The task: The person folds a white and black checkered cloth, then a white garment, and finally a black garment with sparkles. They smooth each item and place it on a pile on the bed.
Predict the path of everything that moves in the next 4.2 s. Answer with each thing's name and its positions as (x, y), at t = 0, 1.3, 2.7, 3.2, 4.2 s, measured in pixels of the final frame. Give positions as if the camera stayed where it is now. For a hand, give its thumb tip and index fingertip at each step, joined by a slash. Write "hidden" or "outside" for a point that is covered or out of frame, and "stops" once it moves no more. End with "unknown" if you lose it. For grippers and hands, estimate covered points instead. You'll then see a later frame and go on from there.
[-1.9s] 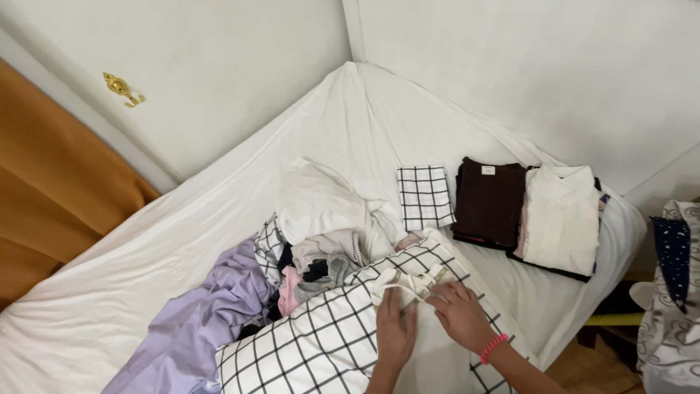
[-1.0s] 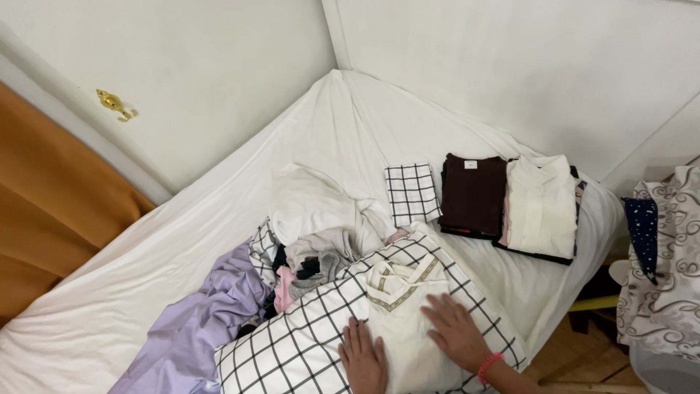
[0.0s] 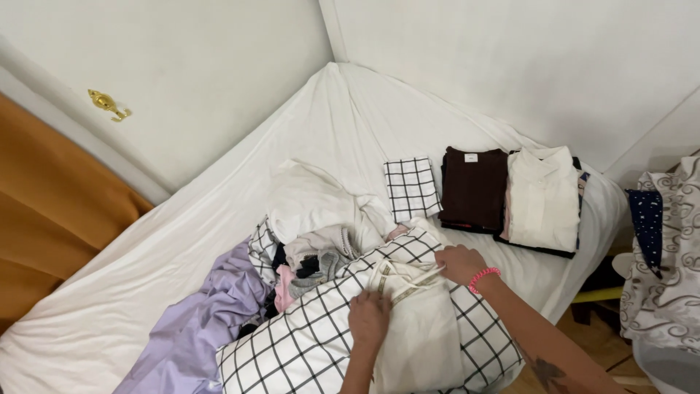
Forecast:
white garment with gold-trimmed neckline: (418, 326) (421, 322) (533, 242) (567, 182) (542, 204)
left hand: (390, 300)/(378, 286) (416, 345)/(410, 337) (529, 248)/(514, 229) (559, 197)/(542, 181) (466, 251)/(458, 217)
right hand: (443, 273)/(443, 267) (440, 339)/(439, 323) (553, 242)/(550, 233) (581, 189)/(591, 176) (499, 242)/(515, 222)

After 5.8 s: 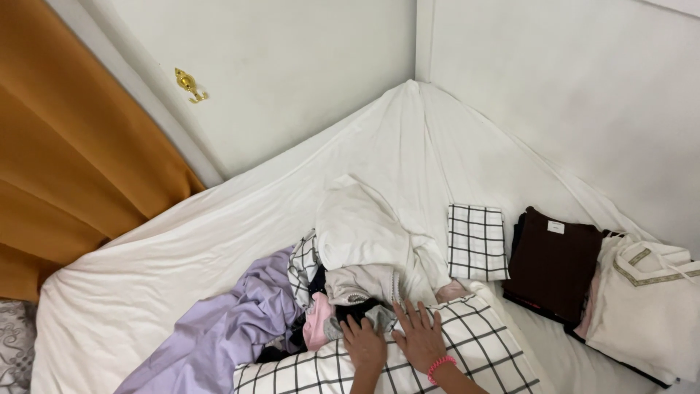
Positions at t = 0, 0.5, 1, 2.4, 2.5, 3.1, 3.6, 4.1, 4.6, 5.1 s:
black garment with sparkles: hidden hidden (383, 313) (445, 368) (438, 357) (414, 345) (435, 358) (406, 354) (453, 380) (448, 347)
right hand: (394, 334)/(397, 303) (413, 328)/(397, 308) (395, 311)/(399, 304) (465, 307)/(462, 267) (455, 313)/(453, 278) (425, 331)/(432, 288) (488, 300)/(473, 280) (513, 338)/(514, 326) (564, 302)/(552, 282) outside/(434, 369)

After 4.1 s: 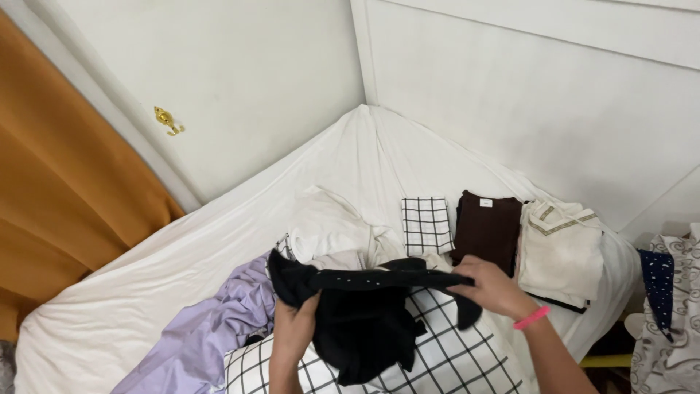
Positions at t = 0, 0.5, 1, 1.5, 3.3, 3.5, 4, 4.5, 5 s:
black garment with sparkles: (366, 315) (403, 324) (412, 322) (416, 320) (387, 337) (379, 315) (386, 317) (379, 319) (381, 329)
left hand: (319, 295)/(314, 285) (303, 282)/(294, 265) (390, 393)/(381, 364) (337, 372)/(335, 348) unknown
right hand: (451, 289)/(452, 280) (478, 248)/(468, 235) (410, 386)/(401, 342) outside/(404, 360) (497, 321)/(489, 319) (476, 285)/(470, 287) (467, 300)/(471, 300) (498, 281)/(496, 274) (494, 308)/(494, 313)

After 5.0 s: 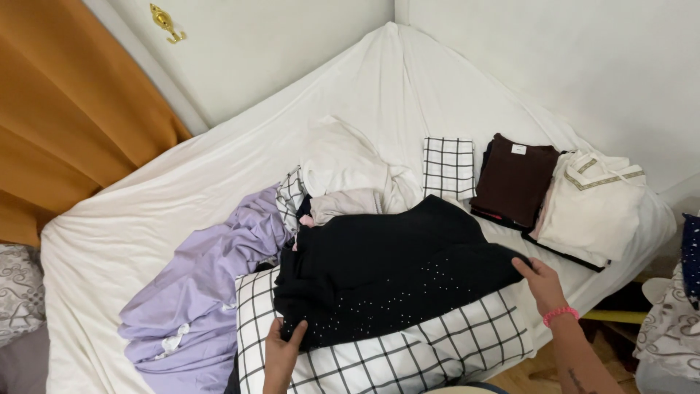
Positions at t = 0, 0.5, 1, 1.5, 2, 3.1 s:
black garment with sparkles: (394, 271) (392, 288) (386, 282) (383, 280) (400, 273) (397, 273)
left hand: (305, 325)/(296, 330) (295, 367)/(274, 365) (298, 320)/(279, 317) (288, 307)/(278, 302) (289, 295)/(287, 294) (288, 343)/(285, 336)
right hand: (514, 261)/(512, 266) (519, 285)/(517, 286) (458, 274)/(448, 260) (460, 258)/(458, 252) (350, 292)/(355, 288) (361, 321)/(354, 318)

